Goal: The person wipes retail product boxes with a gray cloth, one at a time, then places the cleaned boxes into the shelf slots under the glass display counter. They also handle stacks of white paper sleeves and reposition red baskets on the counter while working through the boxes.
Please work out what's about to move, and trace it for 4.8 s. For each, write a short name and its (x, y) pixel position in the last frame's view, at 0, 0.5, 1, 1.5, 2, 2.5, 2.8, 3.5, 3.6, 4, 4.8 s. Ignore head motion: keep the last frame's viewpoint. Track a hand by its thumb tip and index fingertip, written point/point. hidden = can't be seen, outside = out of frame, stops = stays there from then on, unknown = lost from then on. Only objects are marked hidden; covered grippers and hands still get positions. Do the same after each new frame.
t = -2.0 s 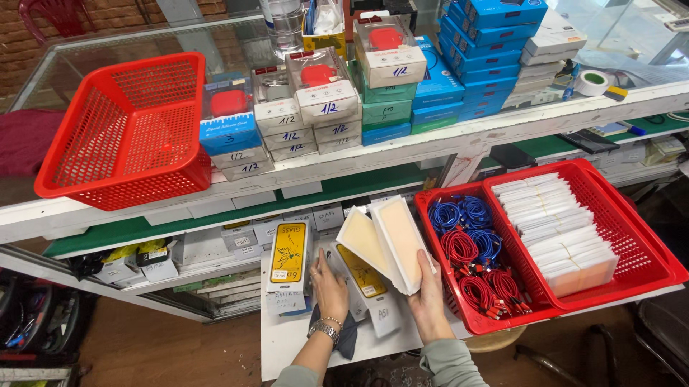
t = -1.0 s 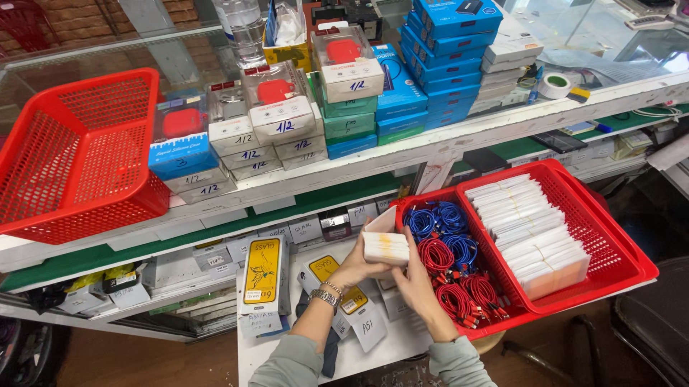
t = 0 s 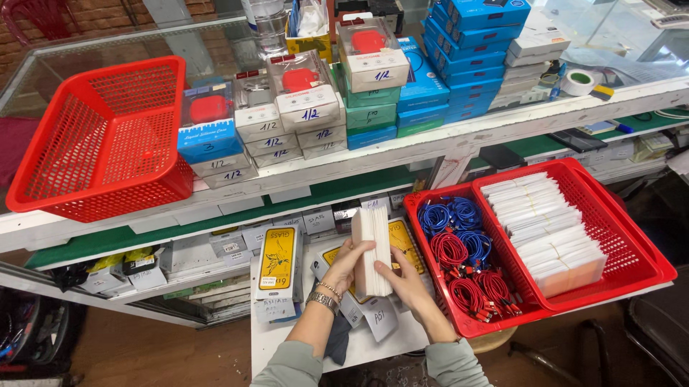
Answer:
yellow glass-protector box marked A51: (368, 306) (368, 306) (368, 306) (368, 306) (368, 306) (368, 306) (368, 306) (325, 252) (335, 257) (350, 258) (348, 253)
stack of white paper sleeves: (366, 253) (339, 252) (377, 264) (359, 247) (337, 250) (358, 244) (395, 239) (367, 290) (372, 297) (373, 278) hidden
stack of white paper sleeves: (380, 253) (380, 250) (403, 252) stops
left hand: (374, 241)/(367, 235) (343, 238)/(353, 243) (381, 245)/(394, 257) (333, 229)/(351, 229) (328, 254)/(339, 247) (340, 236)/(347, 252) (345, 301)/(349, 262) (334, 243)/(338, 251) (345, 253)/(347, 256) (355, 254)/(359, 260) (351, 238)/(354, 241)
right hand: (379, 265)/(387, 247) (388, 262)/(397, 250) (430, 269)/(427, 269) (366, 249)/(369, 232) (364, 247)/(356, 238) (362, 247)/(352, 244) (396, 241)/(393, 227) (366, 283)/(375, 248) (368, 287)/(375, 250) (372, 253)/(385, 242) (387, 260)/(396, 238)

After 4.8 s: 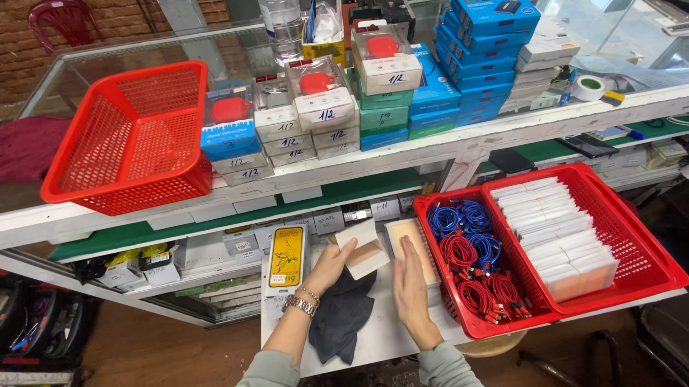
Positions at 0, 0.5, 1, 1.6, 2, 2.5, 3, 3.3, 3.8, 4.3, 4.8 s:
yellow glass-protector box marked A51: (361, 249) (356, 280) (356, 280) (356, 280) (356, 280) (356, 280) (356, 280) (356, 280) (348, 252) (363, 250) (363, 241)
stack of white paper sleeves: (412, 247) (405, 242) (401, 248) (390, 246) (355, 251) (356, 252) (356, 258) (396, 256) (392, 263) (386, 285) hidden
left hand: (361, 239)/(363, 242) (399, 252)/(390, 242) (407, 254)/(385, 248) (387, 253)/(379, 237) (349, 258)/(337, 231) (365, 261)/(352, 239) (350, 233)/(343, 224) (345, 308)/(361, 259) (348, 237)/(350, 238) (374, 256)/(375, 256) (368, 227)/(370, 232)
right hand: (396, 262)/(405, 240) (403, 266)/(416, 244) (400, 266)/(420, 241) (392, 244)/(412, 217) (363, 262)/(370, 232) (380, 244)/(370, 233) (363, 266)/(365, 253) (399, 264)/(401, 256) (397, 272)/(407, 254) (383, 282)/(381, 270) (369, 281)/(379, 239)

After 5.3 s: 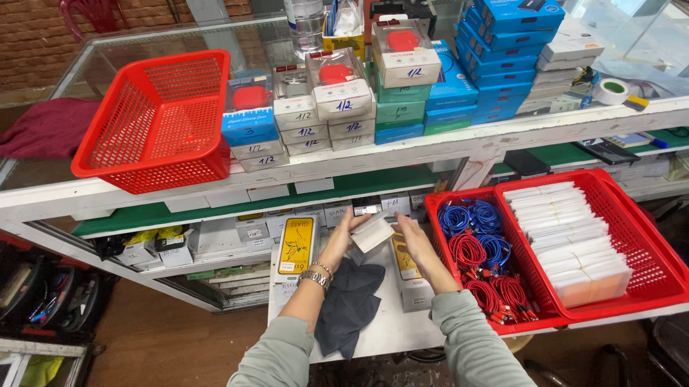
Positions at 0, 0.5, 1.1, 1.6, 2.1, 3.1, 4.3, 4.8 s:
yellow glass-protector box marked A51: (371, 231) (363, 238) (363, 250) (368, 239) (368, 239) (368, 239) (367, 258) (310, 237)
yellow glass-protector box: (409, 269) (409, 269) (401, 228) (238, 231) (174, 258) (170, 233) (198, 238) (198, 238)
left hand: (357, 206)/(375, 209) (369, 247)/(353, 224) (366, 260)/(357, 249) (284, 246)/(263, 240) (192, 255)/(197, 256) (205, 249)/(203, 239) (359, 256)/(353, 249) (276, 251)/(280, 244)
right hand: (401, 213)/(392, 210) (379, 238)/(377, 225) (391, 260)/(412, 225) (281, 280)/(298, 226) (216, 266)/(239, 247) (206, 231)/(218, 219) (375, 252)/(379, 260) (314, 260)/(332, 243)

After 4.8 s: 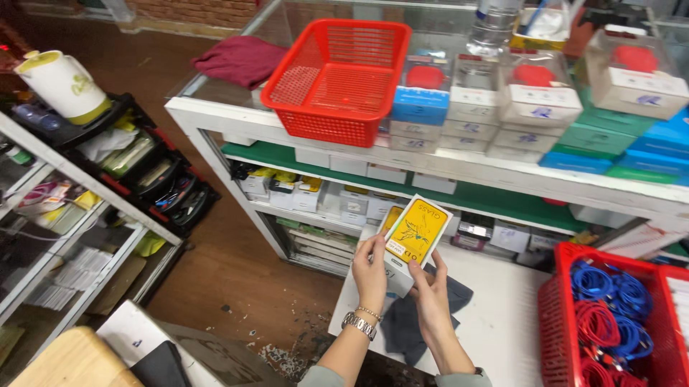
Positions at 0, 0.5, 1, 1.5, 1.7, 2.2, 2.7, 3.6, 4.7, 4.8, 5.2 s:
yellow glass-protector box marked A51: (412, 239) (311, 216) (311, 198) (302, 195) stops
yellow glass-protector box with handwritten label: (386, 224) (386, 224) (386, 224) (386, 224) (386, 224) (386, 224) (386, 224) (386, 224) (386, 224) (386, 224) (393, 243)
yellow glass-protector box with small sticker: (354, 201) (354, 201) (354, 201) (354, 201) (354, 201) (352, 208) (336, 211) (327, 220) (506, 293) (508, 291) (517, 287)
yellow glass-protector box marked A05: hidden hidden hidden hidden (354, 223) (354, 223) (329, 238) (310, 272) (493, 353) (490, 351) (496, 350)
left hand: (380, 240)/(384, 234) (281, 211)/(286, 210) (305, 187)/(299, 176) (298, 197)/(293, 188) (336, 204)/(334, 202) (351, 194)/(350, 199) (325, 205)/(329, 210) (315, 218)/(303, 236) (516, 306)/(503, 298) (507, 302)/(487, 285) (370, 229)/(359, 218)
right hand: (413, 264)/(431, 253) (314, 222)/(329, 217) (313, 178)/(326, 173) (321, 187)/(330, 184) (347, 222)/(355, 222) (355, 230)/(359, 231) (353, 200)/(366, 216) (329, 230)/(322, 233) (516, 301)/(530, 299) (510, 298)/(545, 289) (400, 254)/(417, 247)

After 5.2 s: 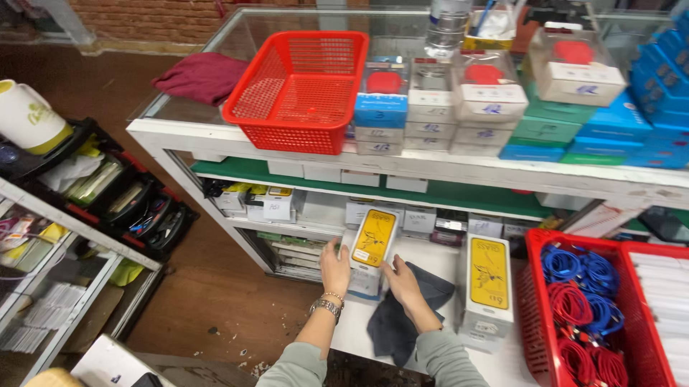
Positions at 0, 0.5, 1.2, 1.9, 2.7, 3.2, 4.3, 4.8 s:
yellow glass-protector box with handwritten label: (371, 245) (323, 235) (310, 214) (308, 211) (308, 211) hidden hidden hidden
purple screen-protector box: (364, 298) (364, 298) (364, 298) (364, 298) (309, 218) (303, 206) stops
yellow glass-protector box with small sticker: (488, 282) (488, 282) (488, 282) (488, 282) (488, 282) (488, 282) (483, 272) (465, 282)
gray cloth: (404, 315) (404, 315) (404, 315) (404, 315) (404, 315) (404, 315) (524, 311) (491, 280)
left hand: (347, 233)/(336, 224) (303, 238)/(303, 241) (296, 216)/(298, 213) (343, 251)/(347, 254) (295, 223)/(290, 220) (301, 220)/(296, 214) (474, 271)/(454, 268) (468, 261)/(479, 270)
right hand: (378, 255)/(396, 247) (323, 242)/(345, 237) (316, 202)/(328, 195) (397, 255)/(408, 250) (321, 224)/(331, 217) (310, 194)/(324, 193) (528, 300)/(555, 283) (482, 281)/(509, 258)

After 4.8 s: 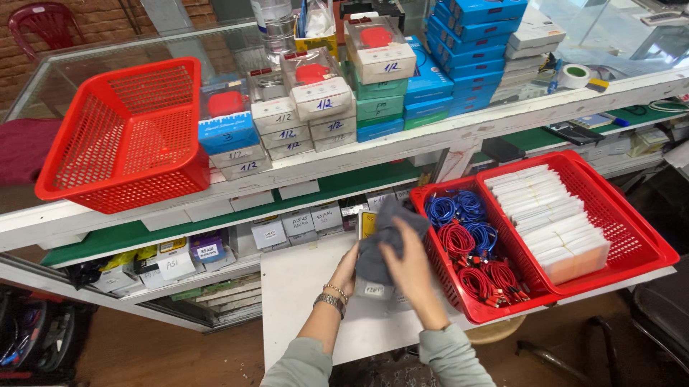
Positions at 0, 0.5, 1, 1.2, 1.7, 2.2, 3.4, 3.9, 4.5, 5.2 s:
yellow glass-protector box with small sticker: (372, 253) (335, 299) (299, 263) (303, 264) (317, 264) (307, 264) (283, 246) (277, 238) (297, 278) (270, 268)
gray cloth: (385, 242) (323, 255) (314, 249) (321, 241) (323, 241) (349, 229) (320, 265) stops
stack of white paper sleeves: hidden hidden hidden hidden hidden hidden hidden (324, 290) (354, 245) (325, 256)
left hand: (367, 234)/(380, 237) (325, 268)/(329, 267) (283, 254)/(304, 250) (285, 252)/(306, 249) (297, 247)/(309, 252) (290, 255)/(304, 251) (274, 252)/(274, 247) (272, 251)/(258, 234) (298, 267)/(256, 277) (310, 255)/(314, 246)
right hand: (382, 245)/(394, 217) (321, 243)/(337, 219) (320, 242)/(319, 236) (323, 231)/(323, 228) (319, 241)/(324, 221) (346, 238)/(343, 214) (322, 261)/(313, 262) (327, 264)/(315, 259) (375, 249)/(374, 240) (348, 241)/(345, 233)

